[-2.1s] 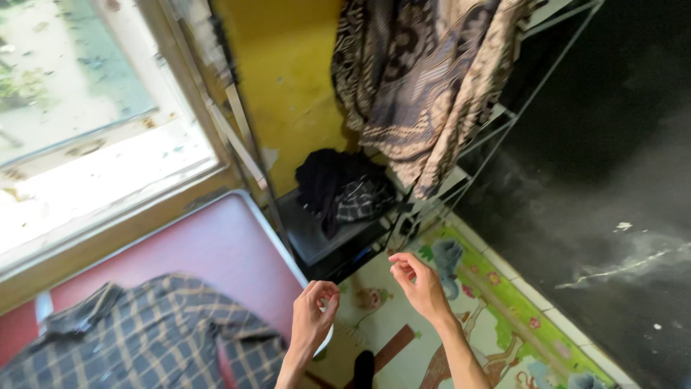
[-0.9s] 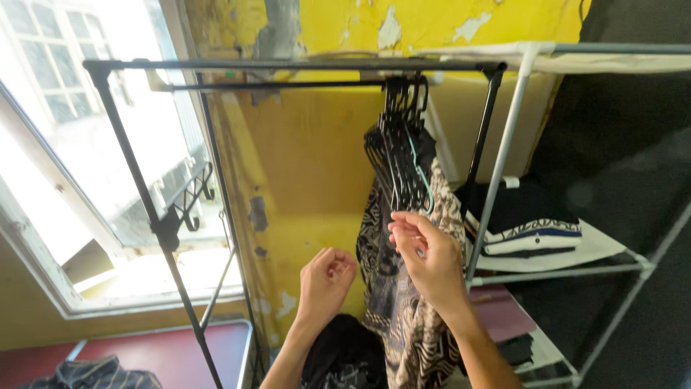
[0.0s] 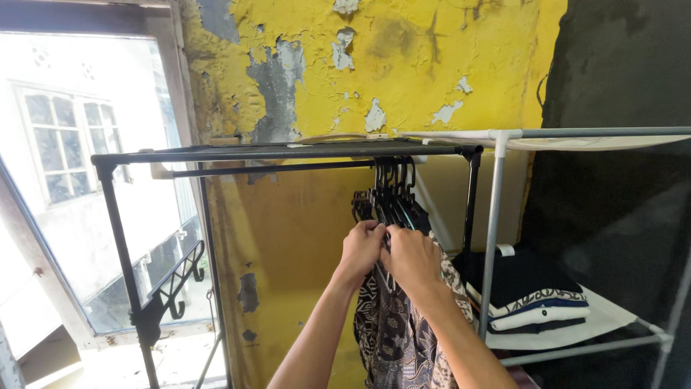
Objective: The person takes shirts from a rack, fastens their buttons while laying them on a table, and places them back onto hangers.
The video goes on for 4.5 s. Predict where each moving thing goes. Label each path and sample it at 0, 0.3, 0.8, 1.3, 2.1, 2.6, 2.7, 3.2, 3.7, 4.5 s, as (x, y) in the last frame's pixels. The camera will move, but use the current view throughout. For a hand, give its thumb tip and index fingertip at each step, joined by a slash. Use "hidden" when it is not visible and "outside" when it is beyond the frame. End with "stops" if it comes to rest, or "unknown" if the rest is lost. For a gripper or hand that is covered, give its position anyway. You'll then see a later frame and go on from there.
black plastic hanger: (376, 216) (372, 215) (364, 224) (342, 320) outside outside outside outside outside outside
left hand: (382, 224)/(376, 223) (376, 225)/(373, 226) (373, 226)/(369, 224) (358, 319)/(356, 314) outside outside outside outside outside outside
right hand: (379, 248)/(389, 232) (370, 251)/(384, 234) (368, 251)/(380, 243) (372, 377)/(372, 350) outside outside outside outside outside outside

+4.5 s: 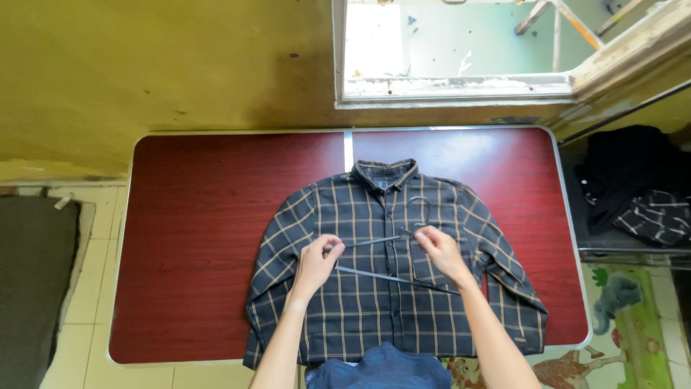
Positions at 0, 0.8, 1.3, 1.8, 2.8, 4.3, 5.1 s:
dark plaid shirt: (389, 270) (383, 256) (383, 259) (389, 266) (392, 281) (391, 278) (392, 288)
black plastic hanger: (406, 245) (445, 188) (391, 182) (386, 199) (363, 202) (355, 201) (355, 201)
left hand: (340, 247)/(339, 243) (364, 181)/(354, 187) (383, 196)/(373, 206) (385, 200)/(368, 188) (351, 200)/(350, 193) (388, 219)/(385, 201) (390, 223)/(387, 225)
right hand: (418, 235)/(416, 238) (460, 179)/(463, 181) (396, 179)/(396, 167) (390, 192)/(386, 189) (427, 205)/(424, 202) (391, 225)/(392, 228) (394, 231)/(390, 233)

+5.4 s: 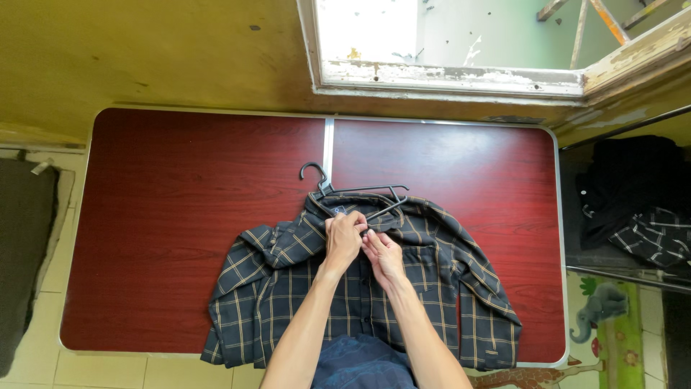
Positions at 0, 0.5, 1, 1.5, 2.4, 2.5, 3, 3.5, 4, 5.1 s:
black plastic hanger: (333, 196) (333, 196) (333, 196) (333, 196) (333, 202) (335, 203) (333, 201) (331, 197) (366, 195) (394, 208)
left hand: (364, 223)/(364, 224) (362, 227)/(367, 221) (360, 231)/(365, 222) (351, 234)/(360, 231) (365, 232)/(367, 228) (365, 237)/(368, 234) (362, 238)/(364, 234) (309, 221)/(299, 208) (324, 212)/(325, 203) (339, 227)/(328, 191)
right hand: (372, 233)/(368, 233) (368, 234)/(369, 235) (369, 232)/(372, 233) (388, 229)/(388, 232) (416, 210)/(414, 209) (419, 205)/(418, 204) (382, 234)/(384, 222) (384, 230)/(382, 222) (390, 202)/(394, 188) (415, 213)/(412, 204)

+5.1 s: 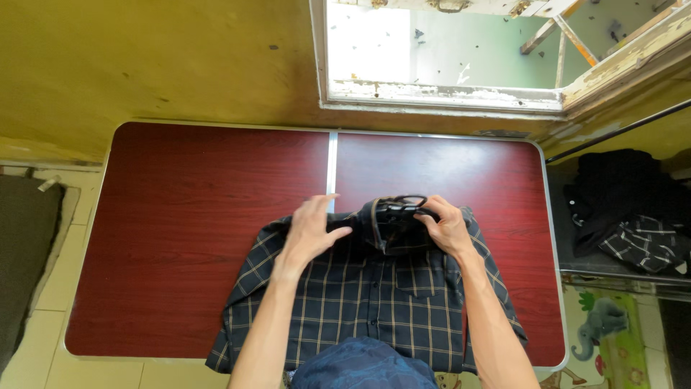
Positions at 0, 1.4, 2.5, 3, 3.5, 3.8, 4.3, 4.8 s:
dark plaid shirt: (373, 297) (373, 266) (375, 276) stops
black plastic hanger: (397, 212) (377, 175) stops
left hand: (347, 228)/(337, 194) (369, 218)/(370, 210) (378, 231)/(375, 229) (379, 232)/(378, 227) (379, 230)/(380, 224) (383, 231)/(378, 228) (375, 226)/(375, 222) (382, 238)/(381, 234)
right hand: (418, 215)/(415, 206) (379, 227)/(388, 226) (387, 238)/(384, 235) (384, 237)/(383, 234) (385, 236)/(383, 233) (382, 236)/(382, 235) (381, 236)/(381, 236) (396, 221)/(399, 219)

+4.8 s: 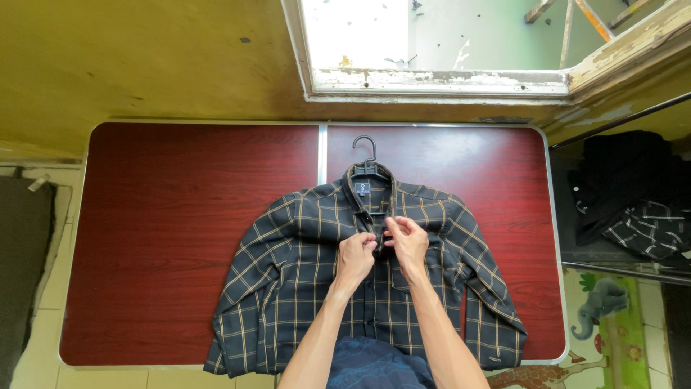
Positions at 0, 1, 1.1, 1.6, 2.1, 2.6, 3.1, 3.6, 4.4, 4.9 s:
left hand: (375, 239)/(374, 234) (372, 213)/(369, 209) (373, 216)/(371, 215) (373, 219)/(372, 220) (378, 223)/(377, 222) (377, 221)/(372, 221) (378, 224)/(371, 222) (378, 226)/(374, 220) (374, 218)/(373, 217) (373, 219)/(373, 205)
right hand: (389, 220)/(393, 217) (383, 223)/(382, 219) (382, 223)/(382, 219) (378, 228)/(378, 223) (382, 230)/(385, 225) (382, 231)/(382, 225) (388, 231)/(383, 225) (382, 230)/(377, 225) (378, 226)/(377, 223) (379, 224)/(375, 224)

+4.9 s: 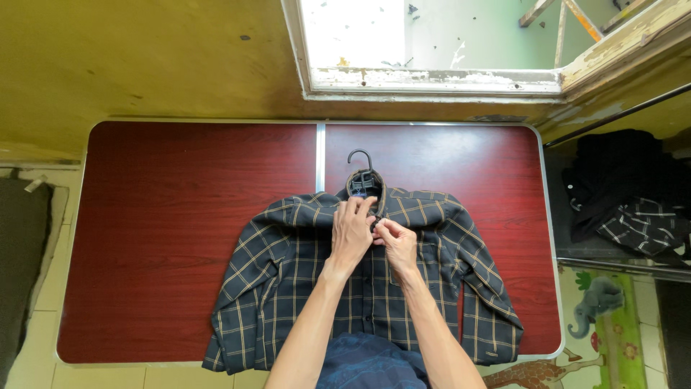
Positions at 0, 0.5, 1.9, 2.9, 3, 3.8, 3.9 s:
dark plaid shirt: (367, 284) (365, 286) (366, 280) (367, 261) (365, 259) (366, 286) (366, 287)
black plastic hanger: (363, 186) (363, 186) (367, 190) (370, 157) (366, 155) (357, 190) (361, 199)
left hand: (371, 218)/(372, 204) (373, 226)/(369, 220) (335, 218)/(331, 196) (311, 199)/(308, 196) (319, 185)/(310, 174) (326, 204)/(320, 201) (328, 213)/(323, 209)
right hand: (378, 224)/(374, 224) (378, 228)/(384, 216) (394, 201)/(385, 192) (383, 167)/(389, 163) (378, 165)/(383, 160) (454, 245)/(457, 230) (458, 258)/(459, 226)

